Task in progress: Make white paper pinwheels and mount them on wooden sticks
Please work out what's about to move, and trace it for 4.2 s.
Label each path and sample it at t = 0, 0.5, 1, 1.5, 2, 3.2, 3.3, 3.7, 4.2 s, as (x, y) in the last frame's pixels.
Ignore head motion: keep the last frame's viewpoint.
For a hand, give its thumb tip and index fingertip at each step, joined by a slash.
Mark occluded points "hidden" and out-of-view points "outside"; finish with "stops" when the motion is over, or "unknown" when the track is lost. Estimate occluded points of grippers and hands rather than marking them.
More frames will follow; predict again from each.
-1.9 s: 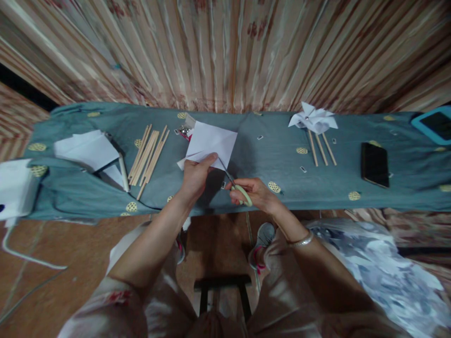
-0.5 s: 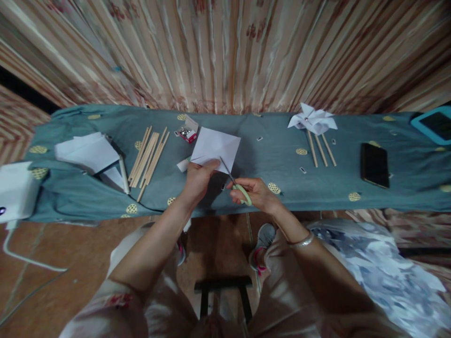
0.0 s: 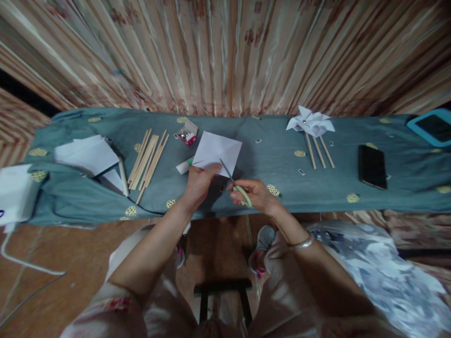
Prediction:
white paper square: (217, 154) (218, 153) (217, 154) (217, 153) (202, 146) (252, 168) (254, 166) (252, 154) (228, 157)
green-handled scissors: (235, 184) (235, 184) (235, 185) (234, 185) (235, 188) (281, 149) (284, 147) (284, 147) (261, 152)
left hand: (224, 165)/(218, 163) (224, 166)/(218, 165) (224, 166)/(218, 166) (224, 163)/(218, 160) (208, 150)/(202, 146) (237, 181)/(231, 188) (235, 180)/(232, 185) (234, 168)/(235, 174) (224, 155)/(223, 151)
right hand: (227, 198)/(228, 193) (227, 200)/(228, 192) (227, 199)/(228, 192) (227, 200)/(228, 192) (229, 206)/(231, 197) (263, 155)/(270, 153) (265, 154)/(272, 152) (266, 148)/(272, 150) (244, 152)/(251, 153)

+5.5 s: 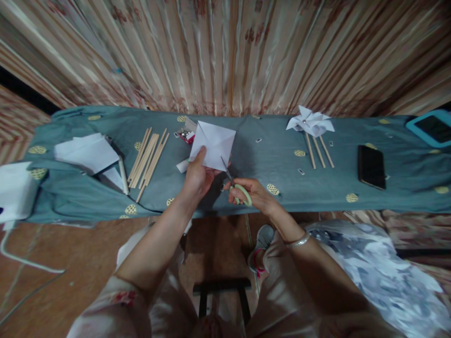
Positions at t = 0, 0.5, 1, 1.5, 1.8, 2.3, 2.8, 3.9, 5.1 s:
white paper square: (213, 146) (212, 146) (212, 146) (212, 146) (215, 149) (216, 149) (217, 149) (218, 151) (235, 170)
green-handled scissors: (233, 183) (233, 183) (232, 183) (232, 183) (233, 183) (232, 182) (233, 181) (232, 181) (269, 157)
left hand: (208, 142)/(211, 139) (207, 144)/(210, 138) (205, 146)/(208, 139) (205, 147)/(210, 140) (209, 150)/(214, 143) (211, 149)/(215, 144) (211, 151)/(217, 146) (211, 150)/(217, 146) (229, 166)/(230, 162)
right hand: (227, 194)/(228, 193) (227, 194)/(227, 192) (225, 196)/(226, 191) (225, 196)/(226, 191) (225, 196)/(226, 190) (224, 196)/(225, 189) (225, 195)/(227, 189) (223, 195)/(226, 189) (254, 165)/(256, 161)

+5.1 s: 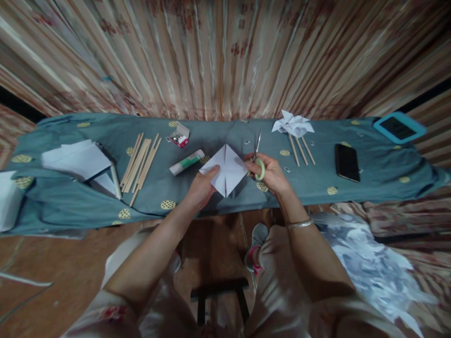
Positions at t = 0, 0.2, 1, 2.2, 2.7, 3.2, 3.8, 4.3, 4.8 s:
white paper square: (225, 170) (228, 174) (232, 155) (191, 151) (195, 154) (196, 153) (194, 154) (200, 156) (199, 157)
green-handled scissors: (256, 157) (253, 158) (263, 151) (217, 184) stops
left hand: (220, 166)/(221, 163) (227, 169)/(226, 167) (199, 151)/(212, 158) (185, 150)/(192, 145) (189, 153)/(196, 149) (189, 154)/(194, 149) (188, 154)/(193, 147) (194, 157)/(201, 152) (193, 155)/(198, 150)
right hand: (242, 164)/(245, 161) (239, 170)/(244, 162) (245, 156)/(251, 153) (211, 195)/(211, 193) (211, 198)/(212, 195) stops

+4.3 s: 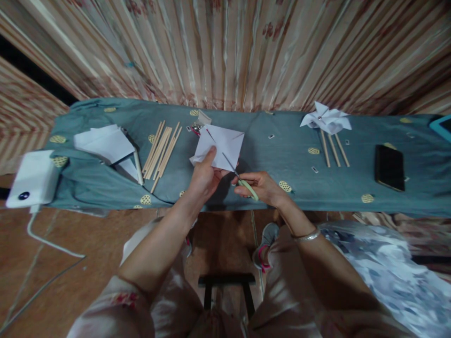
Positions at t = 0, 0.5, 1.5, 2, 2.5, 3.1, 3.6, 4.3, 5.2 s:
white paper square: (219, 147) (218, 148) (220, 148) (215, 144) (222, 149) (238, 164) (242, 164) stops
green-handled scissors: (240, 179) (239, 179) (240, 179) (247, 182) (271, 167) (280, 154) (280, 150) (279, 151) (283, 153)
green and white glue stick: (194, 160) (194, 160) (194, 160) (194, 160) (194, 160) (194, 160) (194, 160) (199, 158) (259, 167)
white glue stick cap: (193, 159) (193, 159) (193, 159) (193, 159) (193, 159) (193, 159) (193, 159) (196, 158) (233, 166)
left hand: (216, 147)/(224, 142) (216, 145)/(221, 140) (218, 147)/(222, 140) (214, 143)/(220, 135) (224, 147)/(226, 140) (246, 160)/(255, 160) (253, 167)/(250, 169) (202, 159)/(199, 154) (242, 170)/(241, 173)
right hand: (232, 194)/(233, 187) (230, 194)/(233, 186) (232, 195)/(235, 187) (241, 199)/(243, 192) (269, 177)/(271, 166) (284, 164)/(287, 158) (281, 160)/(285, 155) (283, 159)/(282, 157) (267, 145)/(262, 159)

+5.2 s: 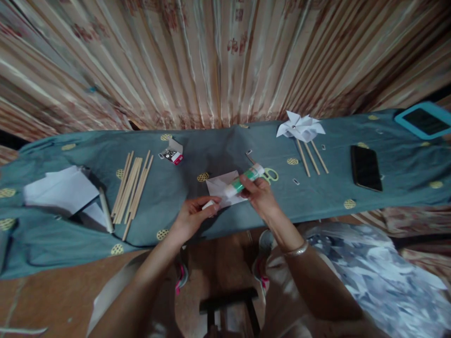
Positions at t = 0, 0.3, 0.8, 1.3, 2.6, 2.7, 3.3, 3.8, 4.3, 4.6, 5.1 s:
green and white glue stick: (243, 181) (248, 176) (248, 172) (241, 168) (236, 172) (238, 172) (244, 167) (238, 167) (240, 171) (243, 168) (239, 166)
white glue stick cap: (208, 205) (198, 201) (183, 194) stops
left hand: (219, 204)/(220, 203) (201, 195)/(204, 183) (227, 214)/(230, 199) stops
right hand: (240, 176)/(240, 185) (247, 168)/(244, 177) (230, 183)/(239, 182) (224, 184)/(235, 176) (218, 189)/(230, 184) (219, 189)/(230, 184) (224, 186)/(235, 180) (219, 185)/(229, 180) (220, 190)/(232, 184) (222, 187)/(234, 182) (219, 186)/(231, 181)

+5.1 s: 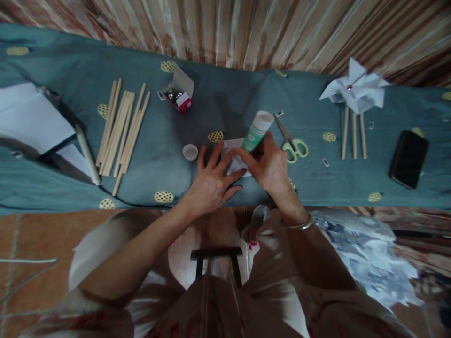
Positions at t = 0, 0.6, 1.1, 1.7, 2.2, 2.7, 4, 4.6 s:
green and white glue stick: (257, 131) (281, 131) (303, 140) (260, 147) (253, 151) (246, 154) (192, 141) (192, 141)
white glue stick cap: (190, 152) (190, 152) (190, 152) (217, 160) (217, 162) (219, 163) (173, 153) (173, 153)
left hand: (239, 187)/(245, 171) (240, 184)/(243, 171) (203, 164)/(194, 136) (221, 167)/(218, 154) (226, 168)/(222, 154) (225, 170)/(224, 156) (219, 170)/(227, 168) (230, 169)/(232, 168)
right hand: (235, 149)/(250, 146) (255, 145)/(267, 145) (291, 136)/(289, 144) (258, 149)/(253, 149) (249, 154)/(248, 152) (236, 159)/(236, 162) (247, 177)/(242, 168) (245, 180)/(242, 169)

